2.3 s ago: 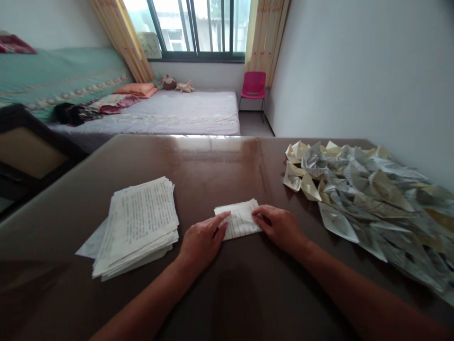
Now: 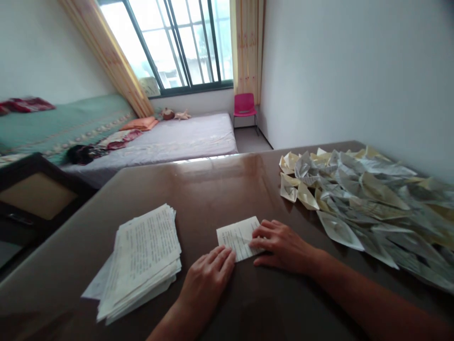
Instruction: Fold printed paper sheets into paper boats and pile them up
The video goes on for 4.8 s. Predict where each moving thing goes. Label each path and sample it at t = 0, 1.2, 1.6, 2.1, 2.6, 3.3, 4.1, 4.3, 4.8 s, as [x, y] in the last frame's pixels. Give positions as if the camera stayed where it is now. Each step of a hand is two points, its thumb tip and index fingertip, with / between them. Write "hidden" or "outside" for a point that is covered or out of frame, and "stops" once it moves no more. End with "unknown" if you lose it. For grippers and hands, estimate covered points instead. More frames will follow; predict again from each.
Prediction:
left hand: [230, 265]/[235, 256] [223, 259]/[229, 255] [223, 257]/[228, 254] [222, 251]/[227, 247] [235, 261]/[241, 252] [230, 271]/[241, 261] [228, 269]/[235, 260] [227, 266]/[234, 256] [248, 284]/[245, 250]
right hand: [255, 263]/[253, 249] [258, 244]/[255, 247] [258, 248]/[254, 251] [257, 257]/[250, 258] [255, 257]/[250, 254] [261, 249]/[257, 250] [255, 234]/[253, 224] stops

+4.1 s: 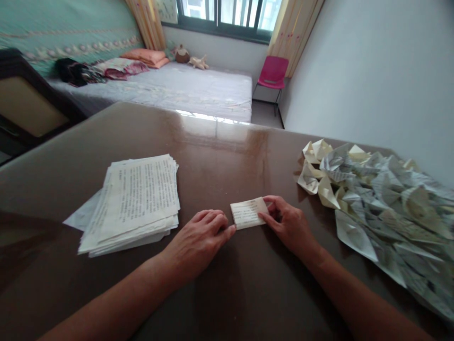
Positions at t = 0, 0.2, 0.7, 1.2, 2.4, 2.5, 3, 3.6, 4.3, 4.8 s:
printed paper sheet: [250, 213] [249, 213] [249, 212] [249, 212] [253, 213] [254, 212] [264, 224] [251, 215] stops
left hand: [228, 240]/[237, 232] [228, 236]/[236, 228] [246, 258]/[250, 226] [246, 259]/[250, 228] [236, 236]/[242, 218] [235, 236]/[243, 213] [233, 233]/[252, 223] [241, 234]/[248, 226] [233, 239]/[242, 232] [235, 241]/[248, 230]
right hand: [262, 213]/[263, 202] [262, 214]/[262, 201] [261, 213]/[262, 200] [262, 212]/[262, 199] [263, 221]/[266, 195] [264, 219]/[267, 191] [273, 206]/[271, 187] [256, 246]/[250, 232] [259, 227]/[268, 233] [258, 225]/[269, 231]

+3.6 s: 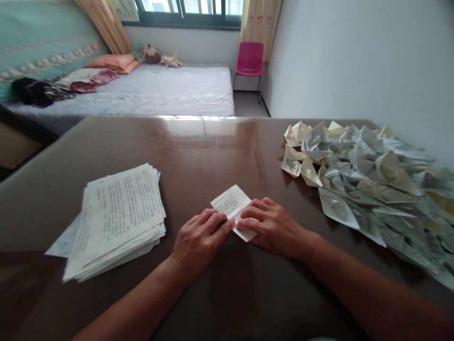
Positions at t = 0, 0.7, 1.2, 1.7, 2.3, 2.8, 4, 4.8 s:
printed paper sheet: [236, 210] [235, 209] [235, 208] [235, 206] [240, 208] [238, 206] [236, 222] [235, 218]
left hand: [229, 230]/[235, 221] [222, 236]/[230, 228] [224, 238]/[236, 225] [231, 242]/[241, 228] [231, 242]/[241, 228] [224, 235]/[237, 221] [237, 248]/[238, 245] [231, 233]/[231, 223]
right hand: [244, 239]/[238, 227] [247, 220]/[257, 224] [246, 218]/[257, 222] [246, 217]/[256, 219] [269, 245]/[251, 226] [259, 229]/[250, 224] [248, 229]/[244, 230] [242, 231]/[248, 229]

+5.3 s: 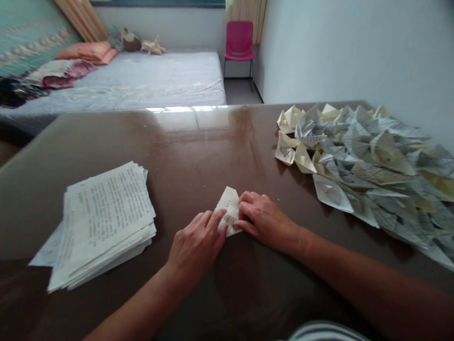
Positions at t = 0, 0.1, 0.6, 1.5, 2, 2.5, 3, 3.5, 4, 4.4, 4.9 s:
printed paper sheet: [228, 211] [228, 211] [229, 209] [225, 212] [236, 215] [233, 212] [232, 211] [231, 211] [231, 211] [233, 210] [239, 202]
left hand: [224, 227]/[226, 214] [227, 230]/[232, 214] [238, 254]/[241, 219] [219, 228]/[228, 216] [221, 230]/[232, 213] [222, 236]/[228, 216] [219, 228]/[227, 216] [219, 230]/[227, 216] [224, 233]/[227, 216] [227, 230]/[229, 210] [234, 223]/[232, 202]
right hand: [234, 225]/[243, 221] [235, 224]/[242, 221] [251, 231]/[240, 223] [244, 219]/[239, 217] [244, 207]/[230, 200] [243, 214]/[236, 209] [238, 230]/[236, 209] [244, 223]/[240, 215] [250, 222]/[240, 217] [250, 204]/[238, 202] [253, 193]/[246, 190]

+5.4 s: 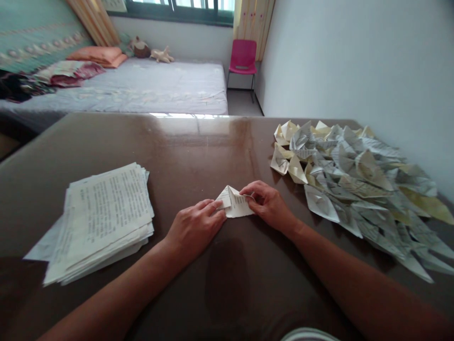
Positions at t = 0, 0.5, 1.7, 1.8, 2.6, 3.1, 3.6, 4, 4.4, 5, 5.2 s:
printed paper sheet: [233, 203] [231, 201] [230, 201] [230, 201] [230, 204] [232, 201] [232, 201] [231, 202] [230, 203] [236, 215] [230, 202]
left hand: [221, 219]/[223, 217] [219, 215]/[222, 213] [224, 215]/[231, 204] [224, 216]/[230, 207] [218, 203]/[218, 203] [226, 216]/[234, 203] [228, 220]/[234, 205] [217, 218]/[217, 210] [216, 212]/[211, 215] [228, 215]/[227, 215] [225, 209]/[222, 204]
right hand: [249, 199]/[242, 196] [245, 210]/[234, 201] [241, 209]/[240, 207] [242, 211]/[239, 208] [245, 199]/[243, 201] [246, 197]/[247, 197] [251, 216]/[240, 201] [262, 215]/[253, 206] [242, 204]/[243, 197] [237, 205]/[237, 188] [235, 208]/[236, 202]

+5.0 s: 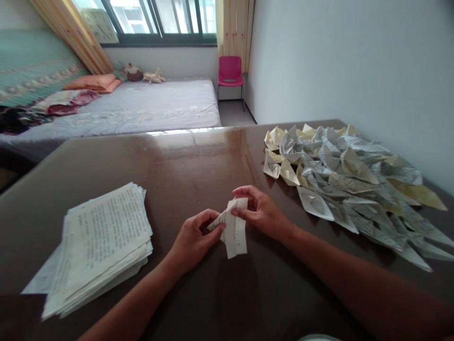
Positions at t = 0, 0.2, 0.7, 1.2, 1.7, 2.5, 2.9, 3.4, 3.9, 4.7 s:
printed paper sheet: [233, 224] [226, 212] [225, 211] [228, 207] [227, 208] [227, 206] [229, 207] [226, 224] [226, 230] [229, 220]
left hand: [225, 226]/[224, 226] [221, 220]/[219, 215] [218, 226]/[222, 218] [213, 220]/[217, 218] [212, 212]/[212, 209] [222, 230]/[232, 217] [221, 230]/[231, 217] [221, 227]/[230, 213] [229, 228]/[231, 216] [229, 233]/[235, 225]
right hand: [233, 214]/[232, 197] [231, 218]/[232, 212] [235, 218]/[230, 214] [246, 212]/[244, 214] [246, 209]/[247, 206] [244, 222]/[235, 214] [256, 221]/[253, 219] [240, 217]/[239, 212] [242, 221]/[241, 223] [241, 216]/[240, 217]

